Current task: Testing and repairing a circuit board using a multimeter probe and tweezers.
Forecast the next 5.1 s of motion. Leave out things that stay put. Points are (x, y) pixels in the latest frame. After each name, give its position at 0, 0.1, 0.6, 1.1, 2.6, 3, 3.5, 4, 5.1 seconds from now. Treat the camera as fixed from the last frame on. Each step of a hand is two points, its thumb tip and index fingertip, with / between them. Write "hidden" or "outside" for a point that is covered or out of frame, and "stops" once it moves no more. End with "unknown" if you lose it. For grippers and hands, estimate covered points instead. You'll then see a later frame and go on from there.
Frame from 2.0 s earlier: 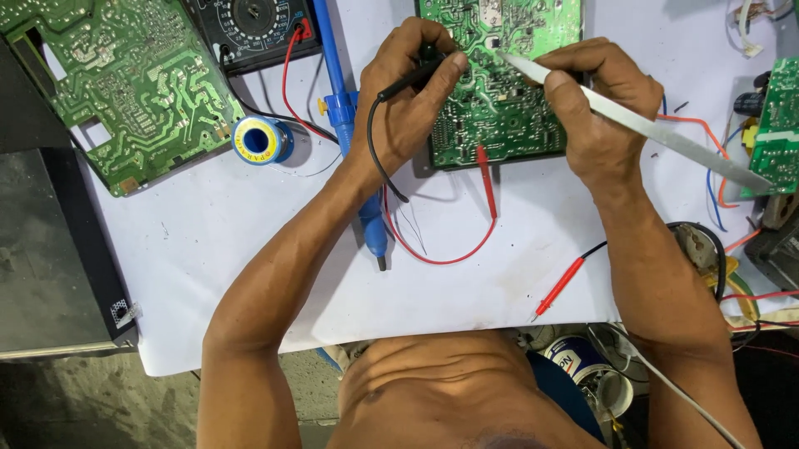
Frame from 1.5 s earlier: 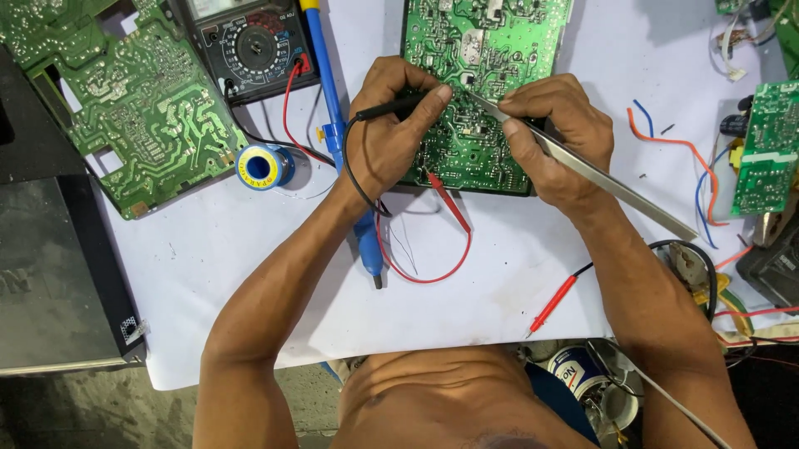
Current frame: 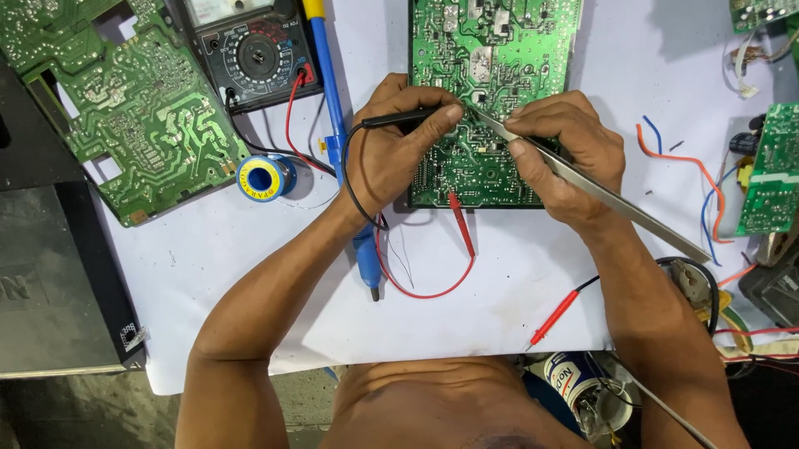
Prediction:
long metal tweezers: (589, 186) (600, 179) (612, 182) (606, 178) (605, 184) (616, 182) (620, 183) (631, 183) (626, 177)
right hand: (511, 139)/(514, 129) (519, 138)/(519, 124) (530, 133)/(530, 124) (524, 132)/(526, 120) (526, 131)/(527, 123) (535, 129)/(535, 120) (532, 136)/(532, 130) (545, 127)/(546, 122) (552, 117)/(554, 113)

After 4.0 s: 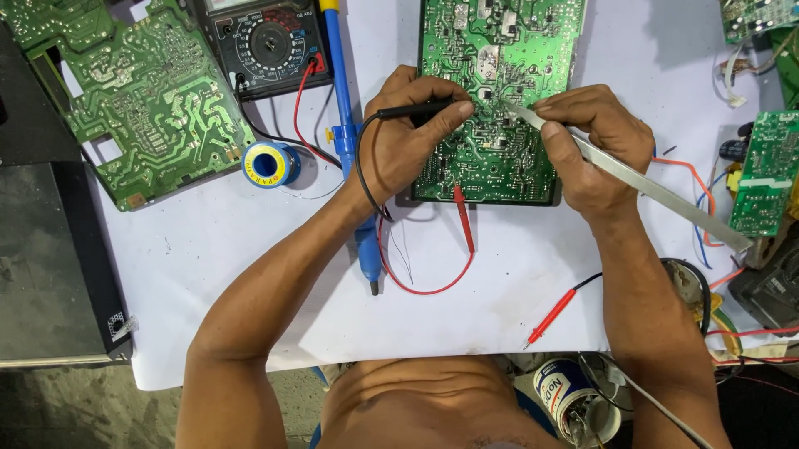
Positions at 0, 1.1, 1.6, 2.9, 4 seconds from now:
long metal tweezers: (629, 176) (624, 171) (597, 166) (587, 176) (597, 174)
right hand: (548, 121)/(548, 117) (554, 112)/(555, 109) (536, 111)/(541, 100) (532, 115)/(536, 98) (537, 115)/(541, 103)

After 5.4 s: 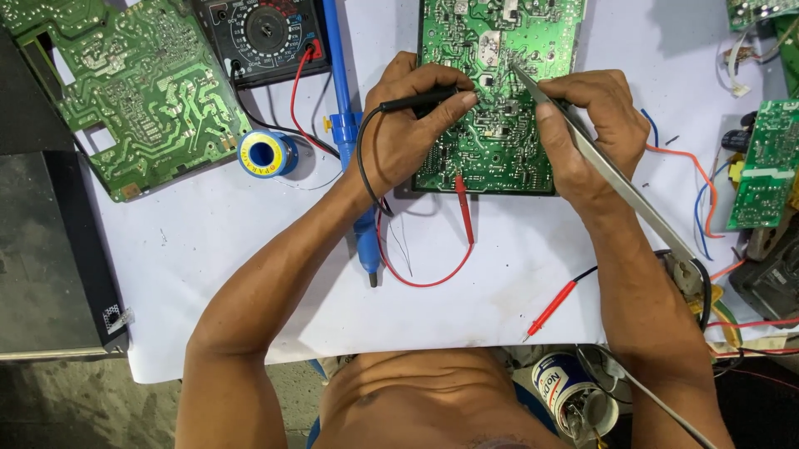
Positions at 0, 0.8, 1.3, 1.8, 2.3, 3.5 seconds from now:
long metal tweezers: (602, 163) (606, 159) (601, 159) (601, 162) (589, 168) (624, 166)
right hand: (542, 103)/(546, 88) (543, 100)/(546, 91) (540, 103)/(546, 90) (536, 108)/(538, 97) (525, 113)/(528, 104) (539, 117)/(536, 113)

